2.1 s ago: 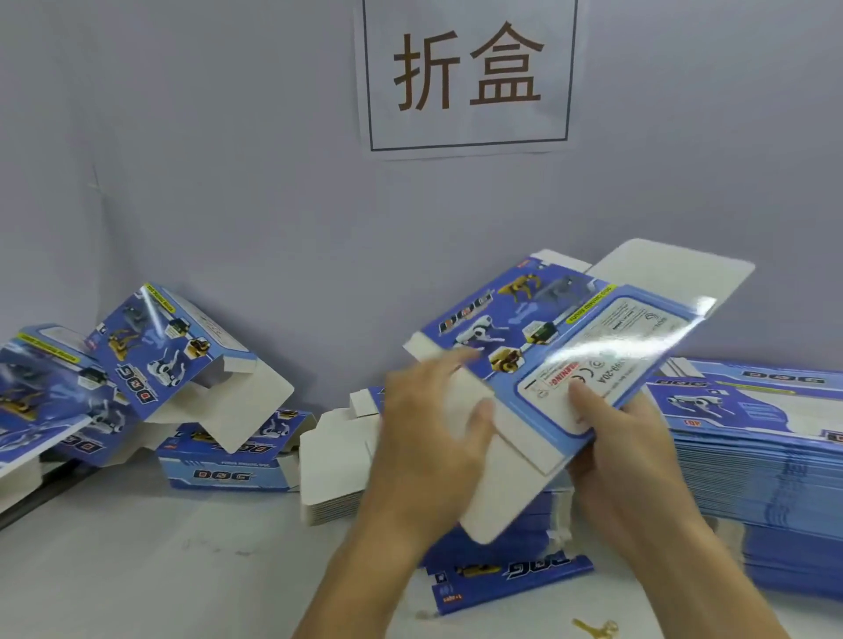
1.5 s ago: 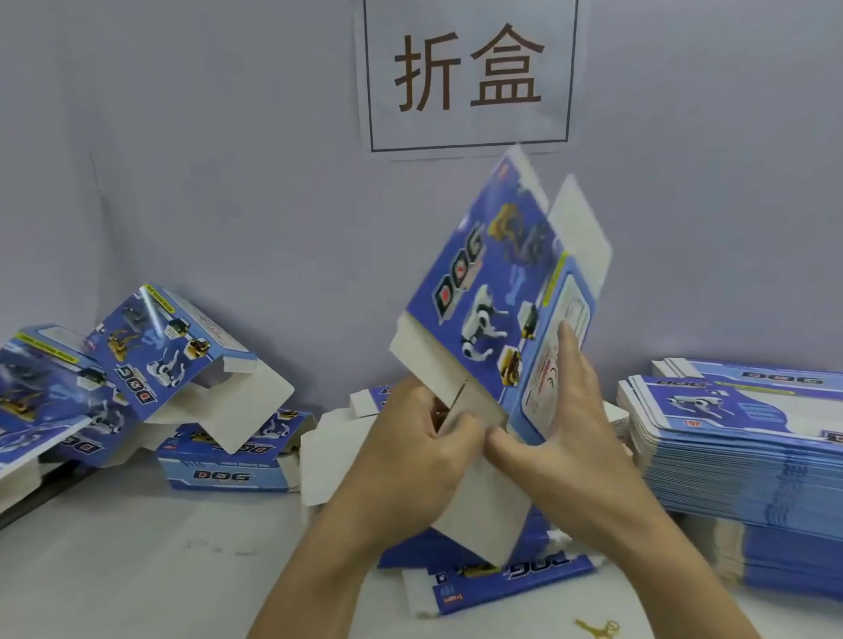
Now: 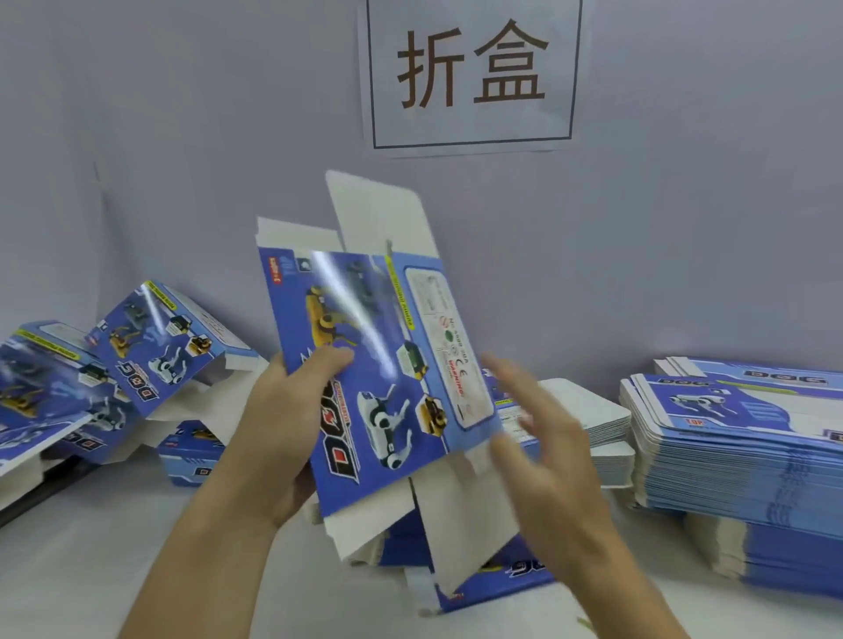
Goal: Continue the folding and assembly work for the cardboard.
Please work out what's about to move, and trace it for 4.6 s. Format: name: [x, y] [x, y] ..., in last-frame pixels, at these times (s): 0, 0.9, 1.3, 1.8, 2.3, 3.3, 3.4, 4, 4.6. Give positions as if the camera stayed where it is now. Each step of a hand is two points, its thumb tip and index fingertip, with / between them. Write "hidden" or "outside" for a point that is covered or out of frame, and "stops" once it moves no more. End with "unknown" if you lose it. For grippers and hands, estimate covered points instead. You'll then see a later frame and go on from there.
blue robot dog toy box: [382, 369] [509, 405] [478, 445] [513, 477] [513, 479] [491, 477] [494, 476] [487, 475] [484, 476]
left hand: [353, 346]/[362, 346] [446, 350]/[445, 291] [436, 342]/[381, 271] [446, 349]/[464, 385] [428, 347]/[441, 363] [439, 340]/[459, 349] [439, 348]/[456, 341] [421, 361]/[451, 357] [437, 345]/[437, 338]
right hand: [491, 429]/[477, 348] [592, 349]/[602, 270] [502, 401]/[555, 298] [592, 329]/[559, 370] [594, 346]/[534, 339] [578, 329]/[538, 346] [574, 327]/[541, 349] [545, 340]/[529, 354] [504, 369]/[518, 357]

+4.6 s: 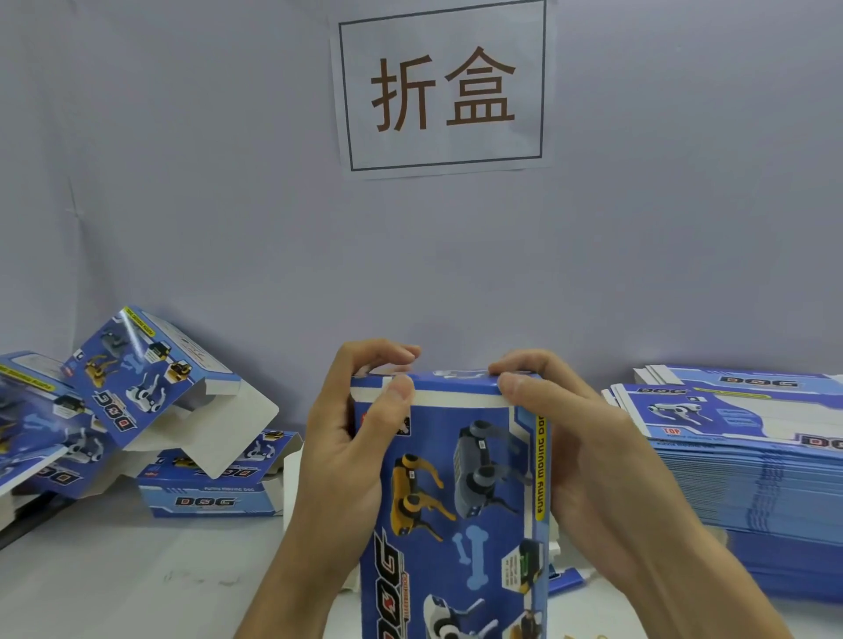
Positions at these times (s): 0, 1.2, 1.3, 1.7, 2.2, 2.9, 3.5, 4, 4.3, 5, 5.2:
blue robot dog toy box: [454, 501] [467, 503] [473, 503] [466, 504] [469, 499] [516, 348] [489, 480] [462, 521] [472, 522] [462, 516] [465, 514]
left hand: [406, 371]/[406, 363] [411, 376]/[452, 364] [415, 391]/[453, 389] [461, 404]/[482, 389] [482, 431]/[484, 396] [416, 369]/[390, 362] [452, 396]/[422, 314] [398, 401]/[406, 397] [370, 376]/[411, 391] [410, 396]/[442, 394] [457, 422]/[447, 394]
right hand: [471, 392]/[487, 378] [523, 385]/[503, 395] [526, 383]/[505, 393] [516, 423]/[501, 383] [527, 423]/[499, 409] [561, 345]/[563, 328] [504, 397]/[540, 304] [525, 400]/[508, 342] [563, 370]/[503, 391] [523, 412]/[503, 385] [522, 412]/[500, 384]

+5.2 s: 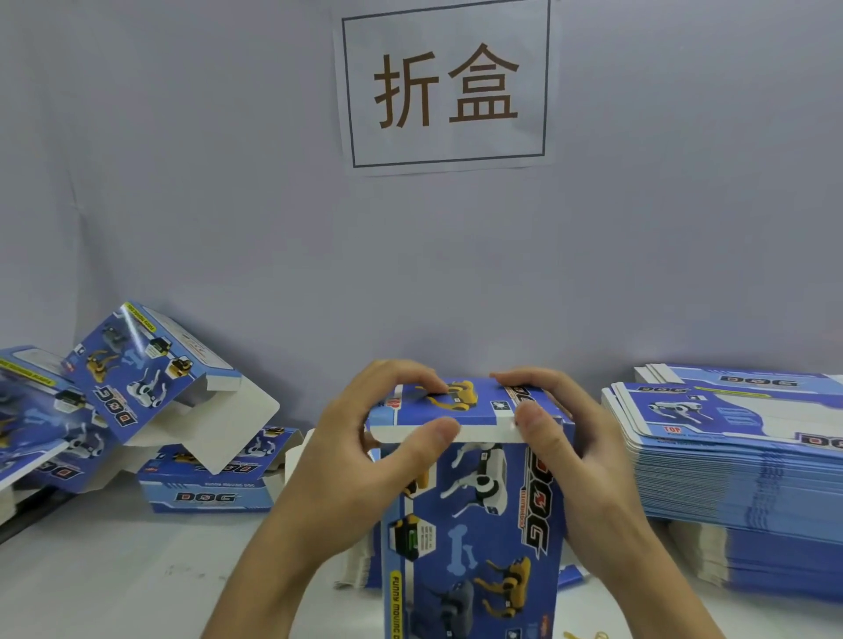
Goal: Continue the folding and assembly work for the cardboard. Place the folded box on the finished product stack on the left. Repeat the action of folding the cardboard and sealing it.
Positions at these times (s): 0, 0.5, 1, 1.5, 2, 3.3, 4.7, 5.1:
blue robot dog toy box: [472, 507] [480, 487] [54, 302] [81, 343] stops
blue robot dog toy box: [454, 441] [454, 441] [454, 441] [444, 438] [548, 370] [588, 363] [423, 371] [468, 382]
left hand: [460, 417]/[450, 390] [476, 501]/[454, 377] [273, 366]/[264, 377] [442, 476]/[423, 448] [536, 442]/[535, 403] [488, 413]/[536, 380] [394, 388]/[391, 379] [430, 353]/[395, 316]
right hand: [526, 408]/[503, 380] [604, 364]/[538, 355] [611, 385]/[569, 369] [513, 451]/[507, 451] [552, 395]/[544, 394] [517, 394]/[622, 316] [503, 375]/[508, 336] [515, 372]/[474, 352]

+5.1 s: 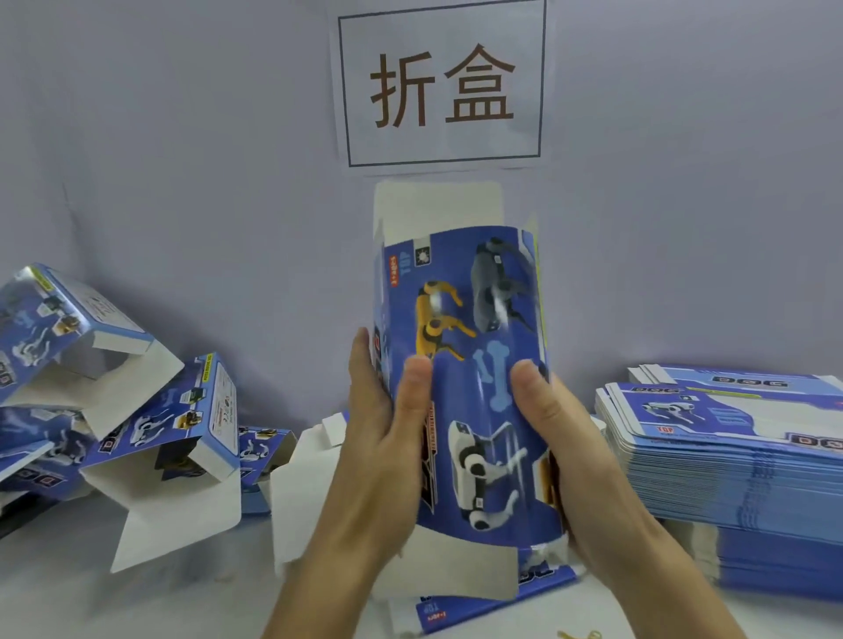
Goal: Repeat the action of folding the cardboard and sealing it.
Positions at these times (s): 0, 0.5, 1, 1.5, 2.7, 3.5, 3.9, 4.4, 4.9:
blue robot dog toy box: [464, 382] [468, 470] [488, 487] [475, 503] [473, 491] [473, 488] [473, 494] [476, 492] [349, 367]
left hand: [425, 353]/[391, 315] [411, 367]/[372, 291] [426, 363]/[446, 394] [397, 366]/[425, 377] [410, 374]/[426, 364] [393, 353]/[445, 379] [479, 423]/[463, 386] [478, 413]/[463, 377] [220, 337]/[220, 341]
right hand: [510, 372]/[470, 352] [507, 407]/[561, 292] [588, 360]/[520, 367] [538, 374]/[506, 381] [535, 367]/[515, 369] [545, 371]/[512, 392] [537, 409]/[521, 408] [525, 407]/[515, 396] [487, 404]/[484, 490]

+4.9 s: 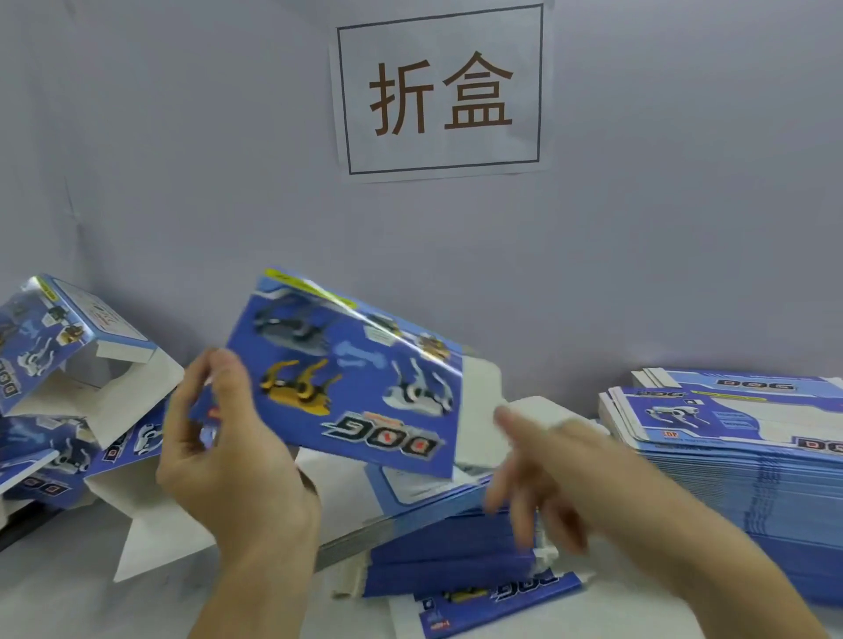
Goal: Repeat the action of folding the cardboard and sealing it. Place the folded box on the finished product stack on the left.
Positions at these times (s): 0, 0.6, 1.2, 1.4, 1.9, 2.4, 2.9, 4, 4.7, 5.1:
blue robot dog toy box: [349, 375] [508, 428] [491, 494] [484, 509] [489, 500] [480, 503] [124, 264] hidden hidden hidden
blue robot dog toy box: [415, 485] [415, 485] [415, 485] [415, 485] [415, 485] [415, 485] [415, 485] [515, 356] [522, 322] [547, 331]
left hand: [220, 347]/[220, 351] [412, 368]/[355, 299] [411, 353]/[426, 397] [396, 383]/[406, 357] [431, 378]/[429, 351] [424, 387]/[426, 355] [230, 335]/[241, 361] [452, 439]/[400, 381] [480, 412]/[499, 411] [477, 417]/[499, 411]
right hand: [486, 412]/[485, 498] [531, 395]/[583, 304] [565, 362]/[521, 382] [541, 392]/[536, 315] [548, 389]/[529, 368] [553, 388]/[527, 368] [614, 378]/[567, 368] [561, 396]/[540, 383] [511, 420]/[598, 324] [487, 428]/[568, 335]

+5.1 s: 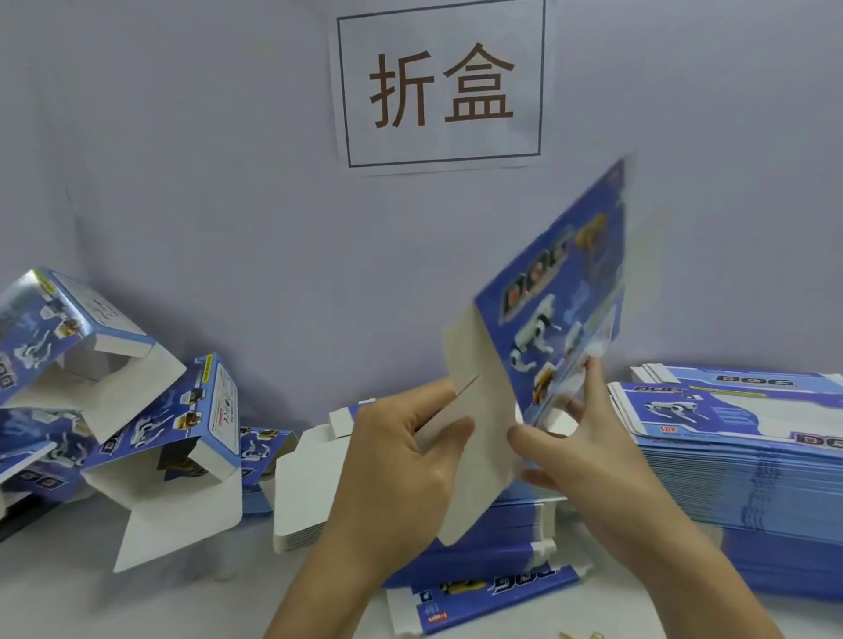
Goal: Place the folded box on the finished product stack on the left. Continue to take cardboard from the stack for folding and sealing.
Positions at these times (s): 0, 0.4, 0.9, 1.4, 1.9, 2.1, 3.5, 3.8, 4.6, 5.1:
blue robot dog toy box: [547, 323] [508, 339] [386, 402] [416, 434] [492, 454] [460, 461] [455, 486] [458, 490] [467, 491] [472, 499]
left hand: [475, 410]/[498, 404] [439, 427]/[456, 330] [340, 345]/[334, 344] [391, 375]/[385, 345] [412, 369]/[405, 314] [408, 347]/[370, 287] [393, 367]/[413, 360] [400, 355]/[412, 351] [402, 356]/[422, 365] [412, 373]/[435, 379]
right hand: [486, 422]/[568, 329] [504, 429]/[557, 331] [453, 457]/[445, 378] [497, 371]/[480, 325] [519, 370]/[570, 283] [486, 403]/[532, 290] [535, 369]/[502, 351] [536, 337]/[507, 364] [529, 356]/[506, 374] [539, 387]/[511, 388]

